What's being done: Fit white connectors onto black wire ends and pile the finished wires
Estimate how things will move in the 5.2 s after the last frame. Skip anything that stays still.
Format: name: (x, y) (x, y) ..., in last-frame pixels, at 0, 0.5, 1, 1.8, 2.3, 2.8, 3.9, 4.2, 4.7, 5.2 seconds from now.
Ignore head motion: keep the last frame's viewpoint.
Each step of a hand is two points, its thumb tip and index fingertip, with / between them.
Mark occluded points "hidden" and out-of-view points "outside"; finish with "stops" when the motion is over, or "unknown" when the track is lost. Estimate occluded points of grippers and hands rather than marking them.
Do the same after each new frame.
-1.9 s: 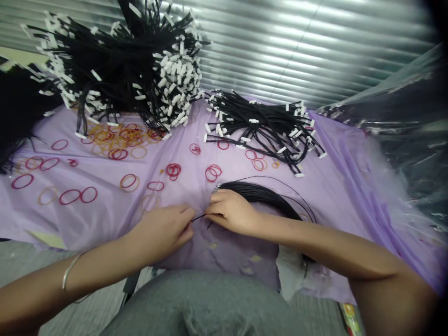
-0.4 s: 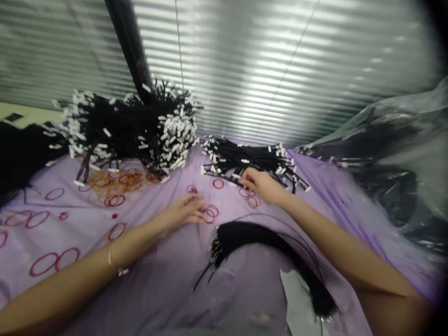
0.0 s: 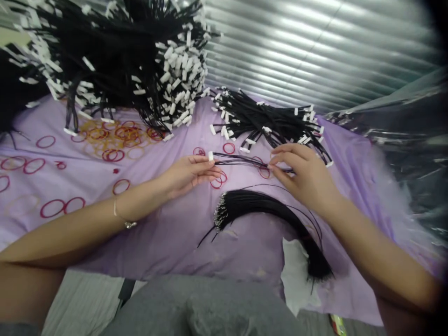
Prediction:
black wire harness with white connector: (253, 162) (248, 173) (238, 186) (234, 188) stops
left hand: (215, 165)/(218, 164) (209, 176)/(213, 179) (201, 201)/(201, 201) (197, 206)/(200, 211) (198, 207)/(202, 211) (198, 208)/(204, 208) (199, 203)/(202, 202) (198, 202)/(198, 201) (200, 208)/(203, 206) (199, 208)/(202, 207)
right hand: (266, 173)/(266, 173) (204, 231)/(207, 233) (212, 205)/(213, 208) (212, 211)/(212, 217) (212, 211)/(212, 216) (210, 210)/(210, 217) (210, 231)/(213, 236) (211, 224)/(212, 229) (210, 204)/(210, 207) (207, 203)/(208, 206)

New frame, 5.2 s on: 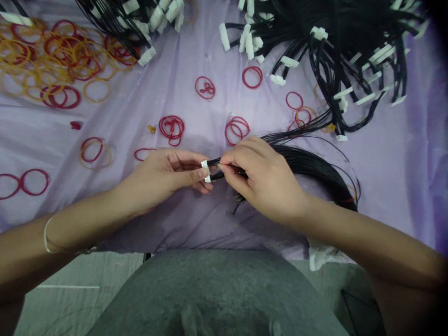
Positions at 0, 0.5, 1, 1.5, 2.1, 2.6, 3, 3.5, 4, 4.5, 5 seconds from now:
black wire harness with white connector: (267, 139) (268, 144) (278, 142) (267, 143) (274, 141) (273, 142) (276, 141) (280, 141) (279, 136) (331, 121) (396, 125)
single black wire: hidden hidden hidden hidden hidden hidden hidden hidden hidden outside (338, 143)
left hand: (216, 174)/(220, 172) (213, 167)/(213, 163) (217, 174)/(222, 171) (213, 168)/(217, 165) (213, 171)/(215, 165) (215, 174)/(217, 166) (215, 173)/(215, 167) (215, 175)/(216, 169) (217, 172)/(220, 168) (256, 116)/(250, 119) (330, 115)/(315, 112)
right hand: (228, 167)/(227, 171) (241, 209)/(242, 211) (232, 177)/(231, 178) (254, 169)/(247, 165) (228, 167)/(227, 170) (224, 168)/(223, 170) (223, 167)/(222, 171) (225, 169)/(222, 173) (214, 168)/(218, 172) outside/(365, 118) (316, 136)/(309, 132)

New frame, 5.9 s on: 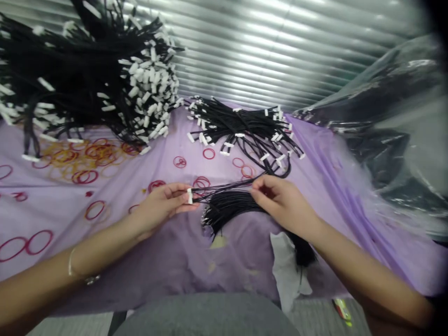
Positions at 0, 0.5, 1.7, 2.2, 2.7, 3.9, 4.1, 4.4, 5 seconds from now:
black wire harness with white connector: (231, 185) (223, 189) stops
single black wire: hidden hidden hidden hidden hidden (275, 195) (275, 195) (299, 191) (259, 192)
left hand: (193, 197)/(192, 191) (189, 205)/(189, 200) (189, 205)/(188, 201) (189, 206)/(189, 202) (190, 203)/(189, 199) stops
right hand: (255, 191)/(258, 197) (203, 203)/(201, 201) (201, 206)/(203, 209) (199, 203)/(202, 208) (252, 176)/(250, 174) (278, 201)/(277, 202) (280, 202)/(280, 205) (318, 197)/(313, 194) (270, 196)/(269, 191)

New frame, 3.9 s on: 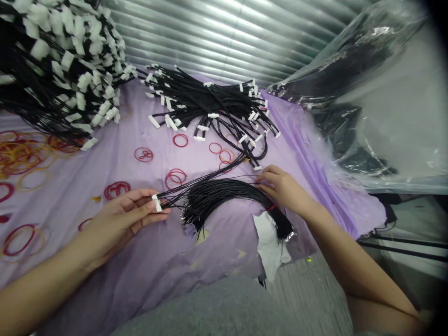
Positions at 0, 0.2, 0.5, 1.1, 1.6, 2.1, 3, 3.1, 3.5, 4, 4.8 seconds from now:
single black wire: (255, 179) (255, 179) (278, 172) (240, 179) (230, 179) (224, 187) (220, 186) (220, 186) (218, 186) (220, 185) hidden
left hand: (164, 203)/(160, 196) (163, 203)/(160, 197) (162, 204)/(161, 197) (161, 205)/(159, 198) (160, 205)/(159, 201) (159, 207)/(160, 202) (160, 207)/(161, 202) (160, 207)/(161, 202) (161, 208)/(161, 202) (161, 209)/(161, 202) (172, 190)/(171, 184)
right hand: (259, 185)/(258, 185) (260, 185)/(261, 188) (295, 176)/(290, 173) (251, 182)/(250, 177) (217, 190)/(218, 192) (176, 201)/(176, 205) (175, 202)/(177, 208) (175, 203)/(178, 208) (172, 204)/(177, 209) (171, 203)/(177, 209) (223, 211)/(211, 164)

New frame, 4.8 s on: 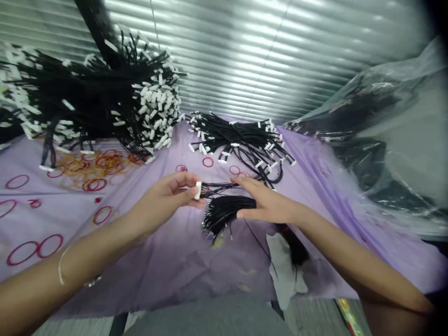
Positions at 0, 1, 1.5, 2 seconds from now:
black wire harness with white connector: (231, 186) (242, 146) (231, 128) (236, 158)
banded bundle of black wires: (252, 205) (338, 137) (363, 82) (256, 180)
left hand: (206, 189)/(205, 187) (209, 118)/(205, 115) (196, 101)/(188, 99) (204, 141)/(203, 136)
right hand: (239, 216)/(232, 179) (361, 157)/(364, 166) (395, 105)/(426, 116) (290, 197)/(285, 189)

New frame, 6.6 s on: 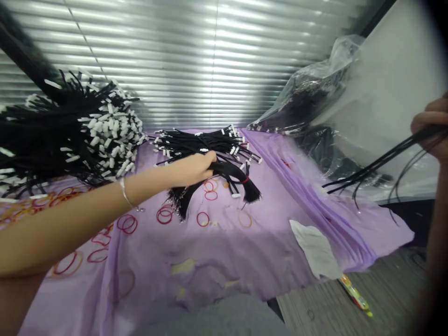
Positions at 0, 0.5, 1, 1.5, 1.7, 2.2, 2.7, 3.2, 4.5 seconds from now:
black wire harness with white connector: hidden hidden hidden (204, 187) (193, 191) (189, 194) (190, 194) (191, 195) (196, 189)
banded bundle of black wires: (214, 169) (210, 201) stops
clear plastic bag of black wires: (326, 121) (326, 121) (326, 121) (326, 121) (326, 121) (326, 121) (326, 121) (326, 121) (323, 151)
left hand: (211, 172)/(213, 167) (213, 205)/(214, 198) (172, 181)/(190, 185) (167, 202)/(170, 203) (167, 203)/(165, 205) (161, 201)/(159, 205) stops

